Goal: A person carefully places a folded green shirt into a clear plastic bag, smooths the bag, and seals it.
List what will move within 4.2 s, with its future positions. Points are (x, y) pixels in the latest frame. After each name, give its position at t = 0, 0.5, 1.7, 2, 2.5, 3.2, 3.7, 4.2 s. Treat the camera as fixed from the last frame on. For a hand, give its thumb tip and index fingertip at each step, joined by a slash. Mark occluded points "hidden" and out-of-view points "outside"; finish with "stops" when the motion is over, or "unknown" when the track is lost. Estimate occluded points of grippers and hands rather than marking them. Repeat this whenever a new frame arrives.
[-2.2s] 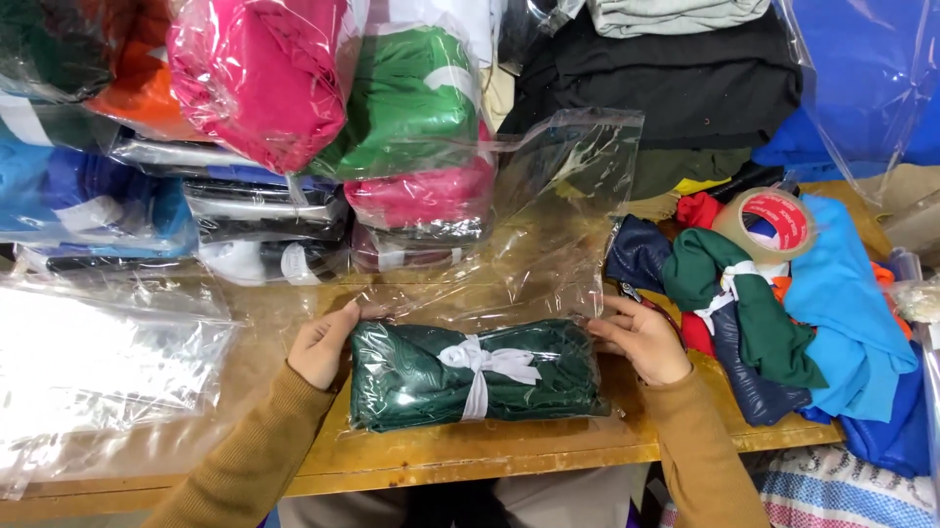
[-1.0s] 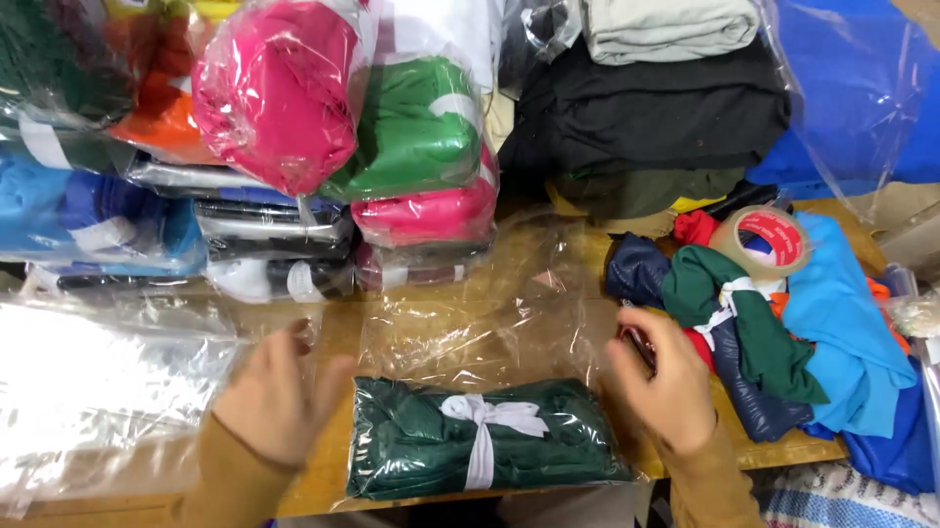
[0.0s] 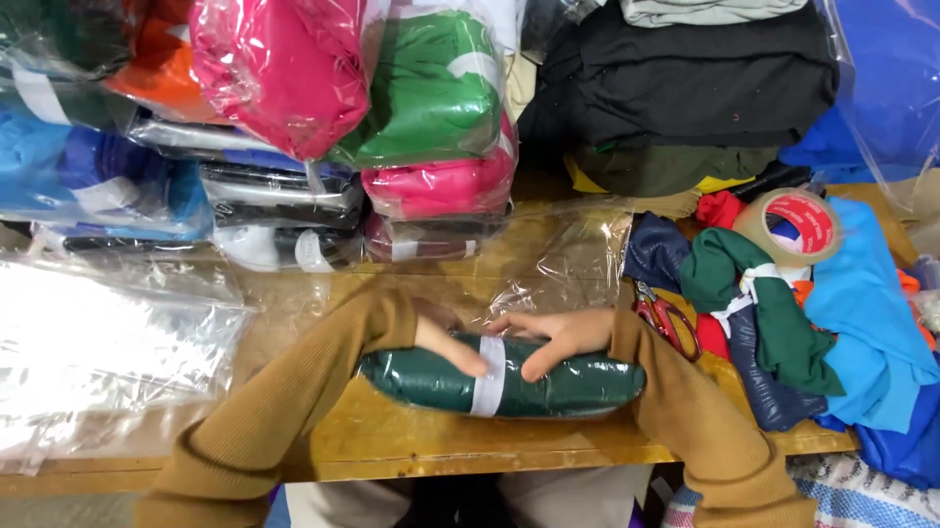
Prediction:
clear plastic bag with folded green shirt: (499, 373) (500, 365) (493, 325) (491, 338) (490, 334) (489, 327) (491, 320) (488, 354)
left hand: (488, 383)/(454, 362) (490, 353)/(469, 323) (406, 368)/(461, 287) (405, 388)/(453, 307) (399, 382)/(446, 316) (490, 366)/(488, 293) (495, 347)/(487, 283) (495, 357)/(466, 323)
right hand: (523, 375)/(486, 338) (524, 366)/(510, 313) (562, 377)/(530, 307) (567, 384)/(533, 324) (568, 377)/(543, 326) (513, 358)/(513, 292) (513, 338)/(512, 282) (512, 334)/(518, 326)

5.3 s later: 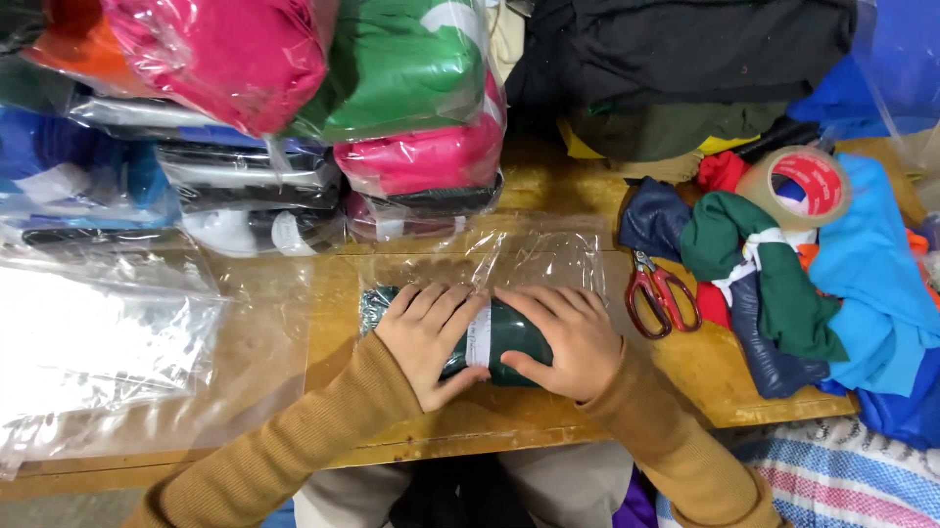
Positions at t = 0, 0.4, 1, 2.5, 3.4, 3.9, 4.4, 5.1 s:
clear plastic bag with folded green shirt: (483, 331) (491, 336) (488, 358) (484, 373) (486, 361) stops
left hand: (490, 374)/(483, 294) (445, 387)/(433, 286) (434, 404)/(398, 294) (390, 253)/(391, 239) (359, 219)/(344, 193) (308, 206)/(308, 193) (332, 189)/(331, 177) (325, 202)/(332, 193)
right hand: (499, 355)/(500, 294) (563, 341)/(564, 289) (568, 409)/(573, 321) (636, 251)/(623, 227) (630, 204)/(626, 168) (671, 228)/(672, 178) (669, 196)/(668, 177) (662, 208)/(641, 212)

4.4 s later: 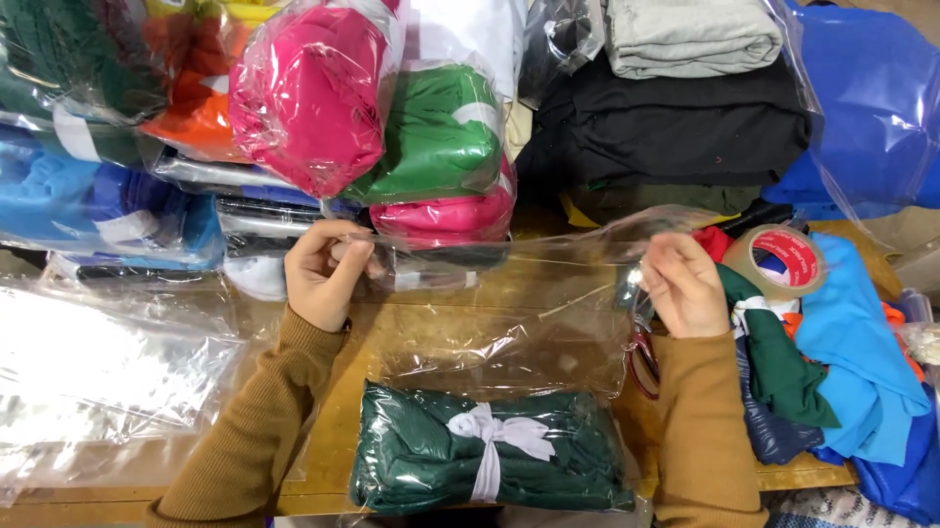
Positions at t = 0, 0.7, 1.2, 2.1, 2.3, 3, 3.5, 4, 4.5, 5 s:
left hand: (364, 242)/(364, 231) (355, 253)/(362, 245) (376, 264)/(376, 254) (389, 282)/(389, 258) (384, 282)/(386, 258) (370, 281)/(376, 275) (371, 283)/(385, 284) (375, 312)/(371, 314) (374, 311)/(371, 311) (368, 317)/(376, 308)
right hand: (660, 261)/(658, 244) (653, 271)/(635, 274) (629, 272)/(657, 226) (631, 281)/(612, 264) (624, 286)/(610, 268) (630, 303)/(621, 299) (612, 291)/(602, 287) (598, 312)/(586, 314) (625, 304)/(595, 299) (521, 337)/(491, 334)

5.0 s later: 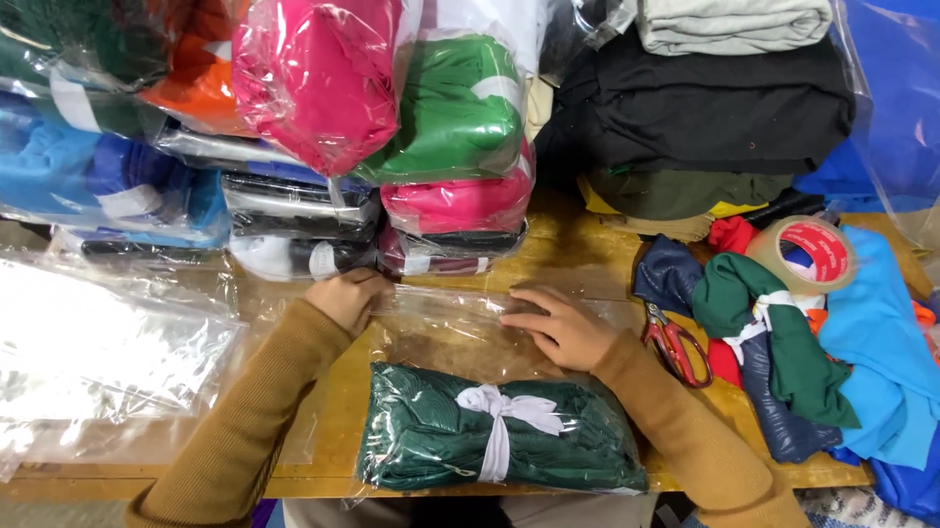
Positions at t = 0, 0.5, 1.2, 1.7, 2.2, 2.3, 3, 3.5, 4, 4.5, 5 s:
left hand: (374, 299)/(383, 290) (472, 321)/(476, 307) (499, 374)/(479, 306) (494, 378)/(484, 312) (487, 358)/(478, 279) (483, 358)/(478, 284) (482, 355)/(477, 293) stops
right hand: (531, 324)/(500, 320) (535, 326)/(503, 323) (518, 354)/(509, 309) (480, 406)/(488, 323) (484, 366)/(492, 280) (482, 362)/(488, 284) (484, 353)/(482, 299) (484, 352)/(482, 302) (487, 353)/(482, 302) (488, 358)/(482, 302) (556, 306)/(532, 261)

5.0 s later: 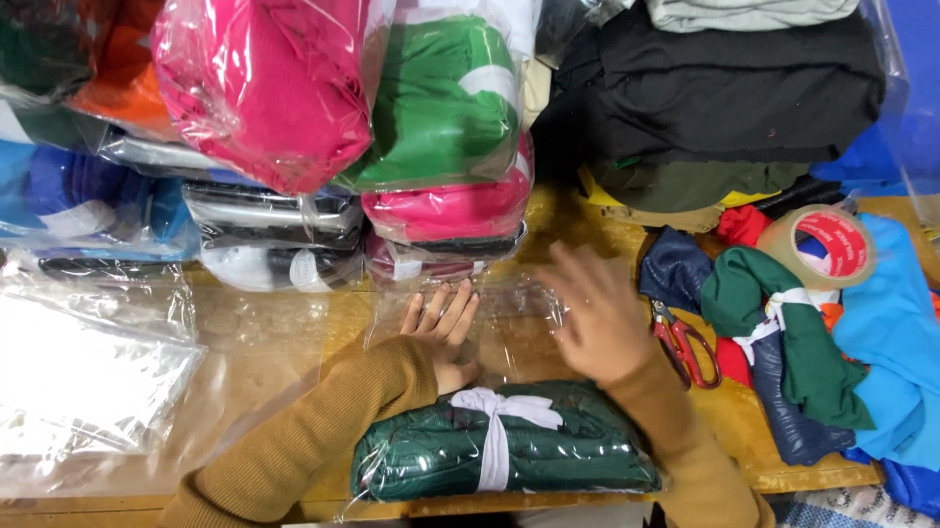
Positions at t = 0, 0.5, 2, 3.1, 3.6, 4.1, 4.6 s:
left hand: (481, 364)/(476, 300) (457, 343)/(453, 303) (408, 291)/(405, 299) (412, 301)/(410, 307) (412, 304)/(407, 308) (455, 306)/(451, 306) (469, 325)/(462, 320)
right hand: (561, 311)/(535, 266) (602, 299)/(600, 289) (610, 295)/(598, 294) (601, 298)/(619, 267) (562, 304)/(559, 289) (563, 302)/(559, 293) (568, 287)/(565, 275)

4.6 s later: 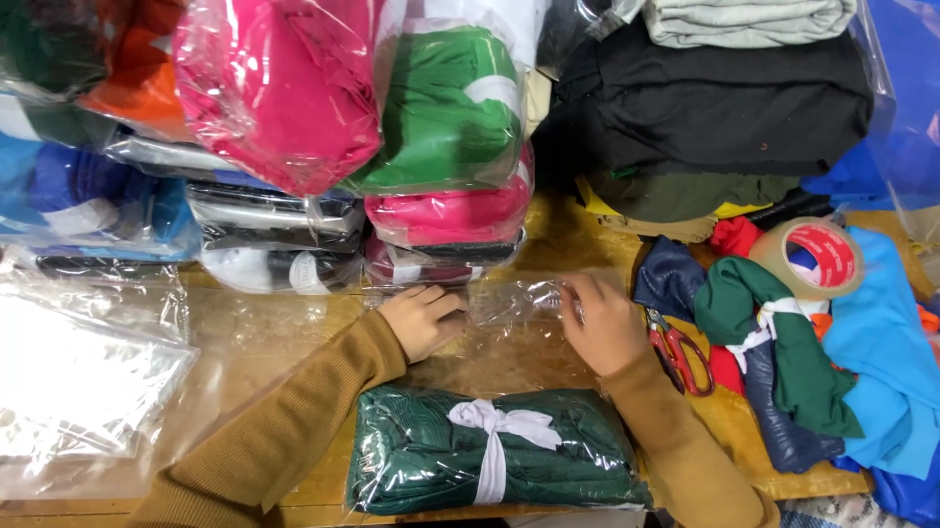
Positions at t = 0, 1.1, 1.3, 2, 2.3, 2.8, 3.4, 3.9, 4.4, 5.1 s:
packing tape roll with red core: (808, 260) (808, 260) (808, 260) (833, 263) (808, 257) (802, 257) (798, 253) (801, 256) stops
left hand: (463, 329)/(456, 325) (442, 320)/(463, 317) (451, 319)/(460, 318) (428, 316)/(478, 322) (425, 318)/(477, 323) (427, 316)/(478, 322) (426, 317)/(478, 321) (425, 317)/(479, 323) (451, 321)/(476, 320) (455, 322)/(473, 319)
right hand: (561, 294)/(559, 281) (605, 266)/(602, 245) (573, 275)/(569, 243) (783, 234)/(800, 219) (897, 252)/(913, 238) (850, 259)/(859, 259) (834, 263)/(823, 268) (840, 262)/(828, 251) (525, 314)/(514, 300) (500, 320)/(509, 294)

